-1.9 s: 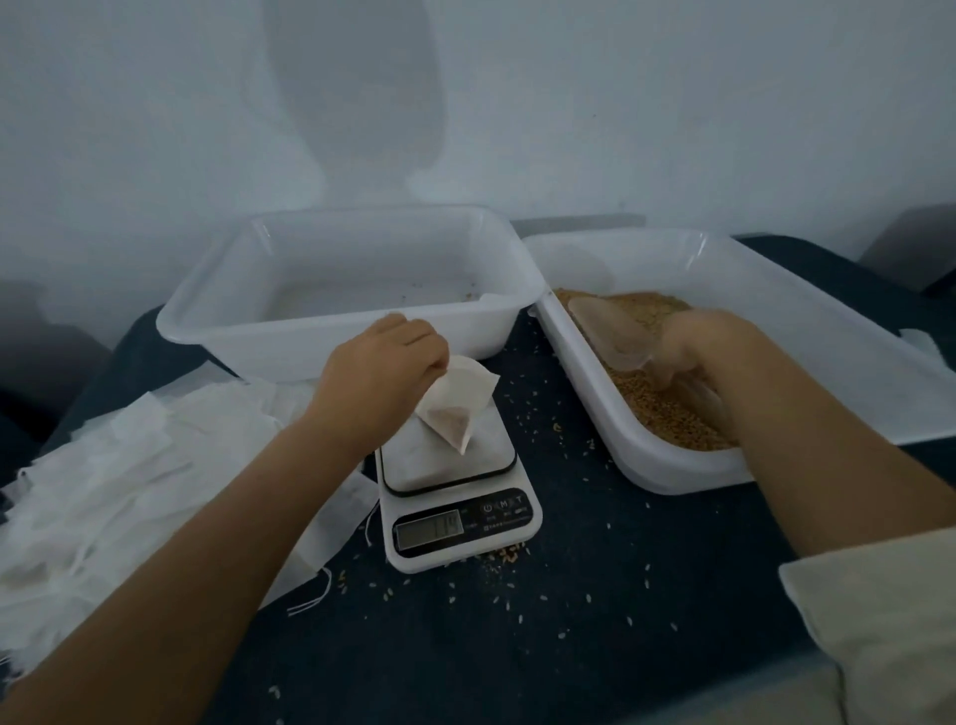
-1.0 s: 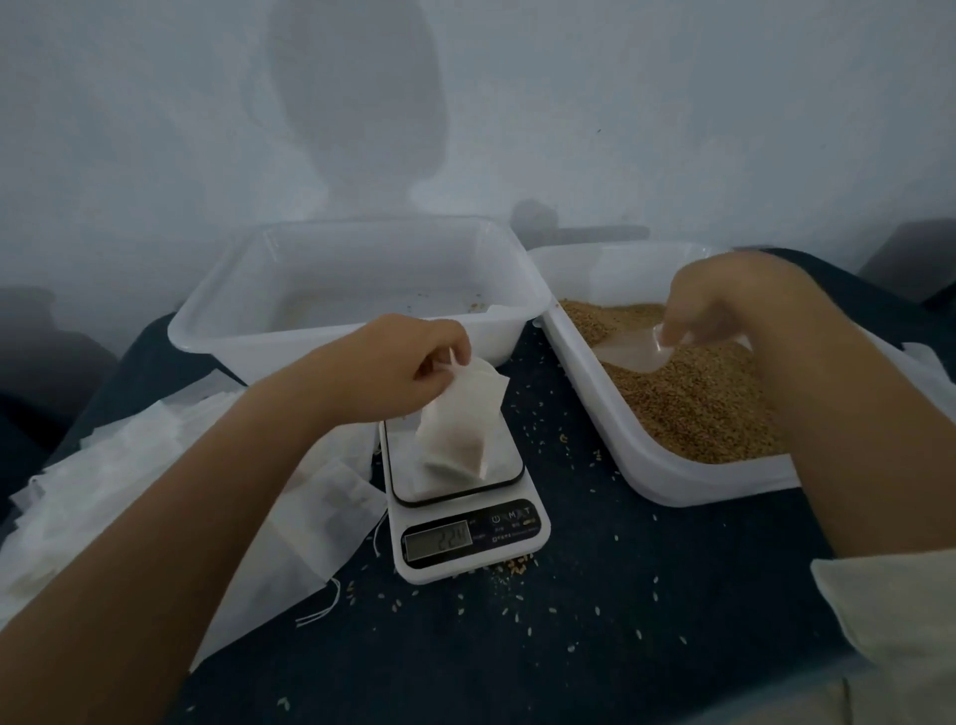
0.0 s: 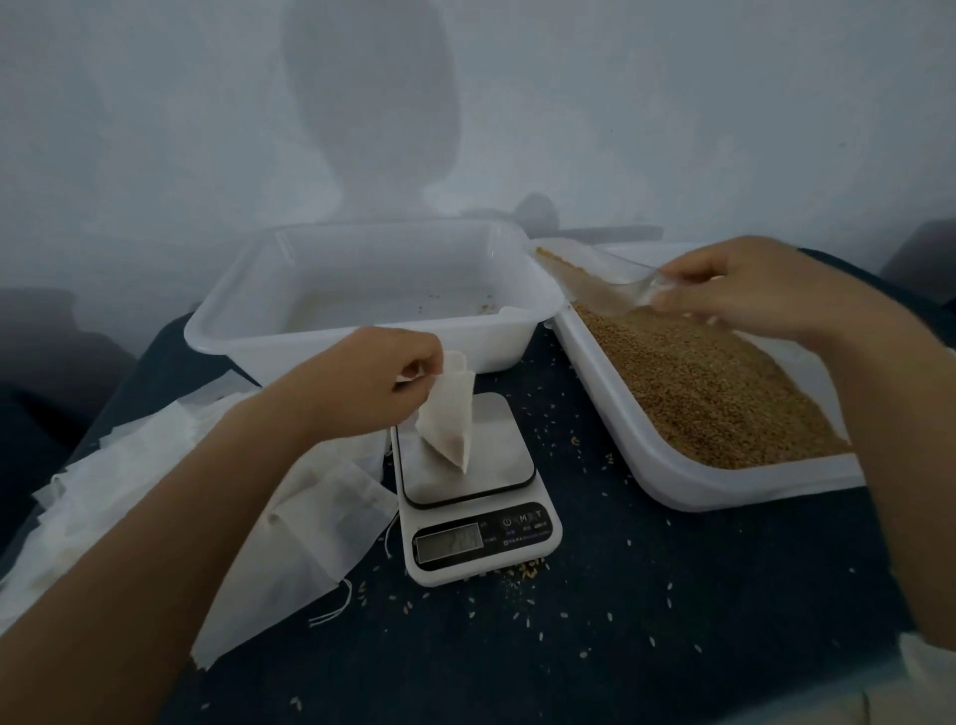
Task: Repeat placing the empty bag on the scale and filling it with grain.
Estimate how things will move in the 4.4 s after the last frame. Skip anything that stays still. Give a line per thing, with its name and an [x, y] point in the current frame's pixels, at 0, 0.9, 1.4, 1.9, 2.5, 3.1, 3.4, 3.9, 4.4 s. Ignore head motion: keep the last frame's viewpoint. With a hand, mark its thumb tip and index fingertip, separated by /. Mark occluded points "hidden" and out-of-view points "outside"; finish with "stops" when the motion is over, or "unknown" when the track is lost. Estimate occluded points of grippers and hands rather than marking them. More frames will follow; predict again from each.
clear plastic scoop: [624, 288] [541, 367] [516, 349] [512, 335] [561, 346] [660, 359] [650, 366] [657, 373] [657, 373]
white drawstring bag: [448, 416] [432, 436] [426, 440] [436, 432] [424, 421] [455, 432] stops
left hand: [430, 373]/[432, 382] [430, 401]/[443, 405] [431, 401]/[449, 401] [430, 392]/[444, 396] [413, 370]/[416, 378] [455, 373]/[450, 382] [451, 379]/[443, 359] [409, 389]/[389, 426] [382, 423]/[386, 429]
right hand: [638, 292]/[639, 298] [576, 367]/[553, 352] [550, 347]/[531, 323] [548, 329]/[540, 304] [608, 363]/[594, 342] [666, 368]/[694, 367] [656, 364]/[680, 361] [460, 372]/[467, 400] [484, 392]/[479, 379]

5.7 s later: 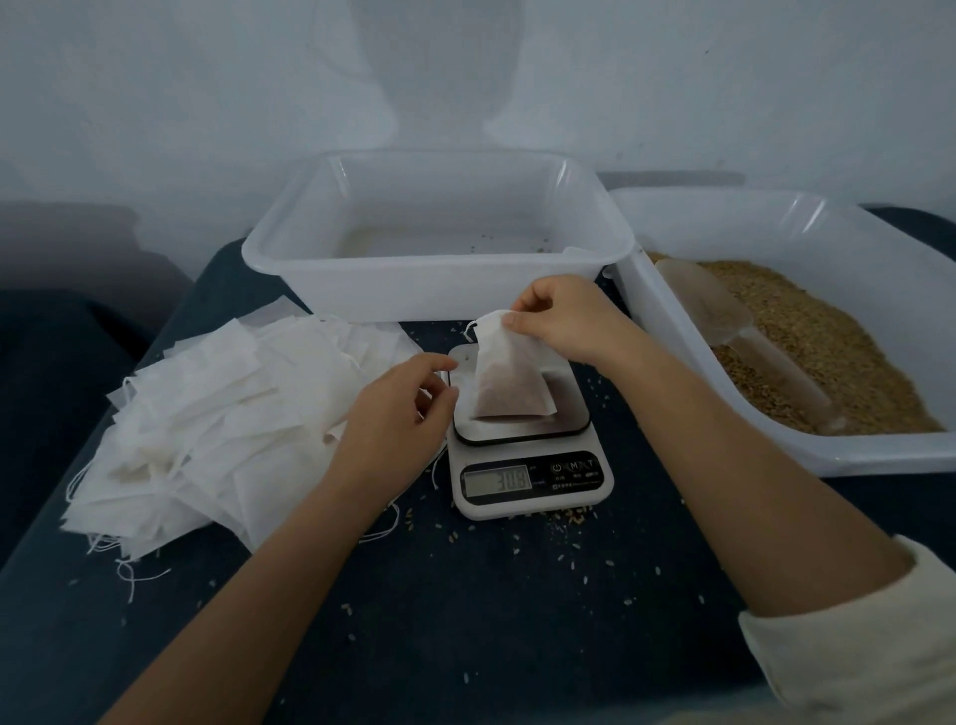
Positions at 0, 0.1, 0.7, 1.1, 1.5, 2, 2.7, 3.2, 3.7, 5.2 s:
white drawstring bag: [509, 371] [509, 370] [494, 327] [499, 306] [671, 195] [710, 263] [714, 263] [713, 283] [713, 280] [640, 231]
left hand: [451, 384]/[459, 359] [453, 381]/[460, 354] [517, 357]/[490, 319] [519, 329]/[510, 295] [662, 245]/[662, 219] [683, 265]/[692, 254] [677, 270]/[680, 256] [670, 261]/[682, 272] [672, 266]/[675, 269] [653, 267]/[654, 247]
right hand: [500, 314]/[506, 316] [499, 315]/[506, 317] [484, 284]/[497, 284] [509, 261]/[523, 262] [774, 140]/[787, 115] [734, 227]/[743, 220] [749, 235]/[761, 231] [762, 250]/[770, 249] [757, 258]/[763, 261] [659, 192]/[673, 176]

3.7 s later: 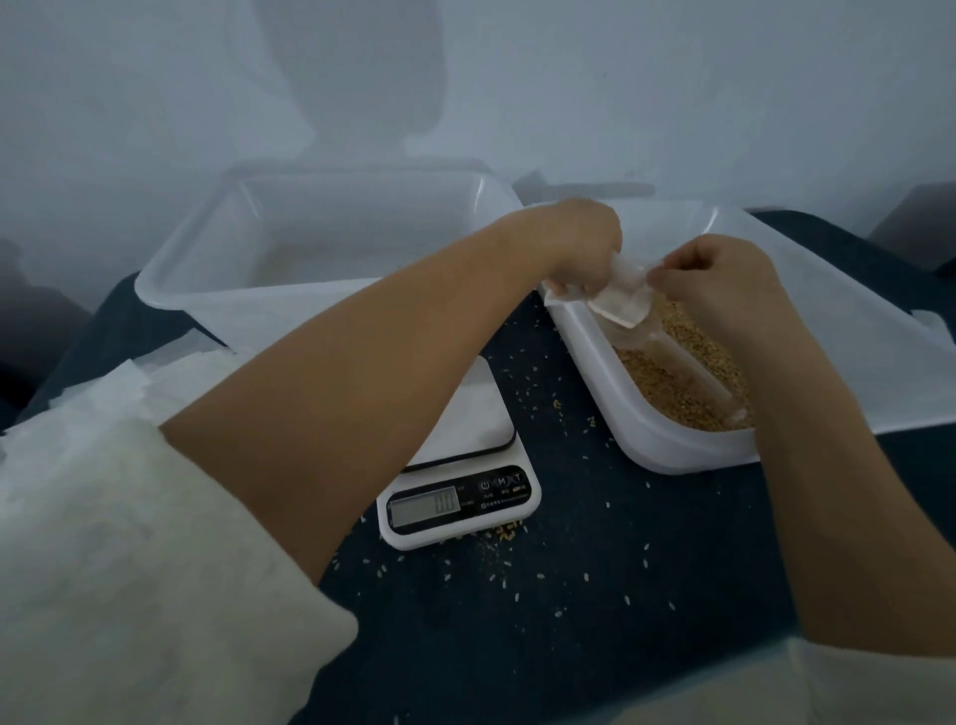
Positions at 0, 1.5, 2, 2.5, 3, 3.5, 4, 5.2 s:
white drawstring bag: [617, 292] [541, 250] [415, 391] [417, 400] [417, 400] [417, 400] [419, 397] [439, 373]
left hand: [579, 281]/[583, 283] [555, 284]/[556, 265] [384, 336]/[404, 342] [388, 356]/[358, 308] [382, 355]/[362, 317] [390, 366]/[372, 326] [400, 350]/[403, 329] [433, 319]/[425, 324]
right hand: [653, 270]/[658, 272] [553, 213]/[562, 198] [393, 344]/[389, 341] [422, 336]/[416, 302] [425, 351]/[420, 324] [427, 361]/[422, 336] [406, 364]/[398, 330] [687, 315]/[709, 324]

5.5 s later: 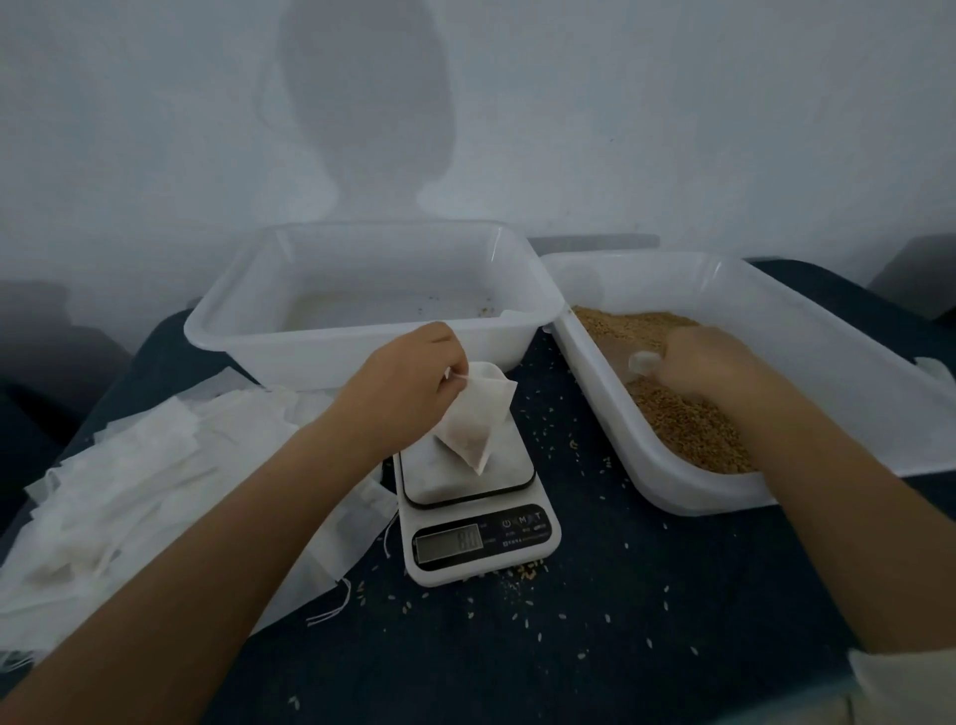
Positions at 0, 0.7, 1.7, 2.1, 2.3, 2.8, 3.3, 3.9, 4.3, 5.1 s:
clear plastic scoop: [635, 360] [650, 324] [647, 351] [631, 293] [566, 340] [555, 367] [535, 350] [538, 343] [559, 377] [634, 361]
white drawstring bag: [474, 419] [474, 419] [466, 415] [432, 392] [422, 410] [430, 428] [423, 433] [427, 431] [428, 417] [459, 419]
left hand: [461, 368]/[457, 375] [445, 383]/[454, 386] [453, 374]/[456, 376] [415, 354]/[427, 359] [410, 382]/[420, 386] [423, 394]/[442, 403] [431, 395]/[446, 404] [432, 389]/[447, 393] [417, 376]/[430, 377] [467, 375]/[472, 353]
right hand: [638, 358]/[672, 372] [670, 347]/[683, 335] [663, 361]/[676, 360] [677, 317]/[665, 288] [638, 359]/[604, 323] [621, 363]/[582, 346] [589, 335]/[561, 317] [595, 320]/[569, 304] [628, 396]/[605, 363] [635, 360]/[660, 363]

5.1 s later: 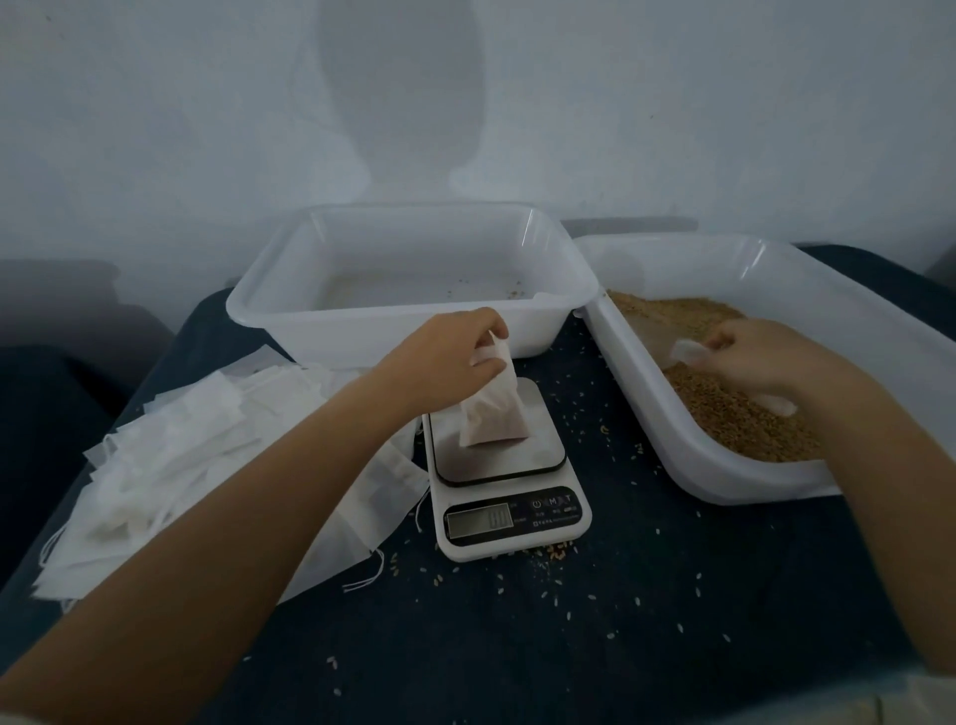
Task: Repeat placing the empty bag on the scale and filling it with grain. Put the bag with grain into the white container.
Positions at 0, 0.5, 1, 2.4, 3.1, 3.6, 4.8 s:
clear plastic scoop: [672, 347] [678, 362] [674, 369] stops
white drawstring bag: [491, 401] [488, 398] [485, 399] [455, 235] hidden hidden hidden
white drawstring bag: [382, 490] [382, 490] [382, 490] [382, 490] [374, 489] [349, 470] [444, 463]
left hand: [501, 357]/[505, 335] [476, 369]/[479, 324] [423, 411]/[422, 372] [362, 483]/[358, 418] [398, 465]/[389, 433] [370, 417]/[365, 404] [428, 407]/[441, 415]
right hand: [674, 346]/[699, 350] [683, 354]/[695, 340] [508, 369]/[507, 356] [453, 205]/[449, 198] [457, 264]/[455, 258] [390, 440]/[412, 448] [435, 402]/[440, 414]

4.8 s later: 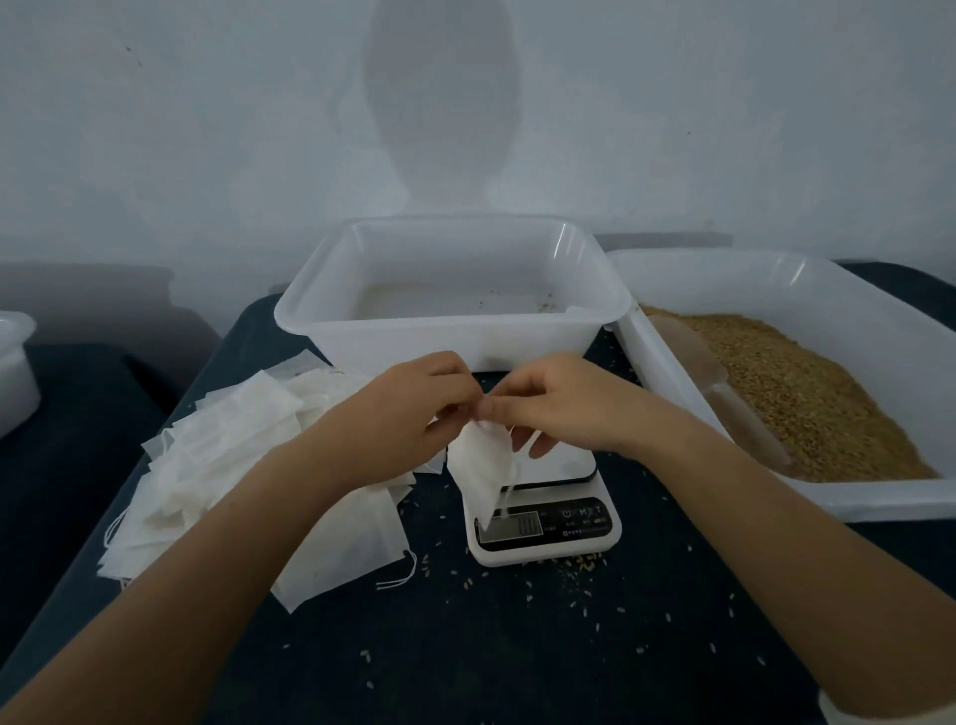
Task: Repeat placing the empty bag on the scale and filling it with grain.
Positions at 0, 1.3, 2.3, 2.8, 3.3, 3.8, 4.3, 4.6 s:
clear plastic scoop: [714, 383] [709, 386] [698, 362] [690, 353] [712, 349] [731, 361] [730, 354] [685, 300]
white drawstring bag: [481, 463] [532, 421] [536, 423] [536, 427] [527, 417] [519, 410] [518, 410] [483, 398]
left hand: [463, 412]/[475, 420] [527, 400]/[529, 396] [519, 393]/[531, 390] [525, 396]/[534, 390] [518, 390]/[525, 379] [512, 377]/[521, 367] [508, 378]/[517, 364] [484, 370]/[493, 358]
right hand: [470, 406]/[473, 418] [705, 411]/[735, 395] [715, 363]/[732, 380] [706, 349]/[718, 355] [719, 349]/[739, 354] [731, 364]/[739, 370] [741, 357]/[747, 364] [716, 317]/[709, 292]

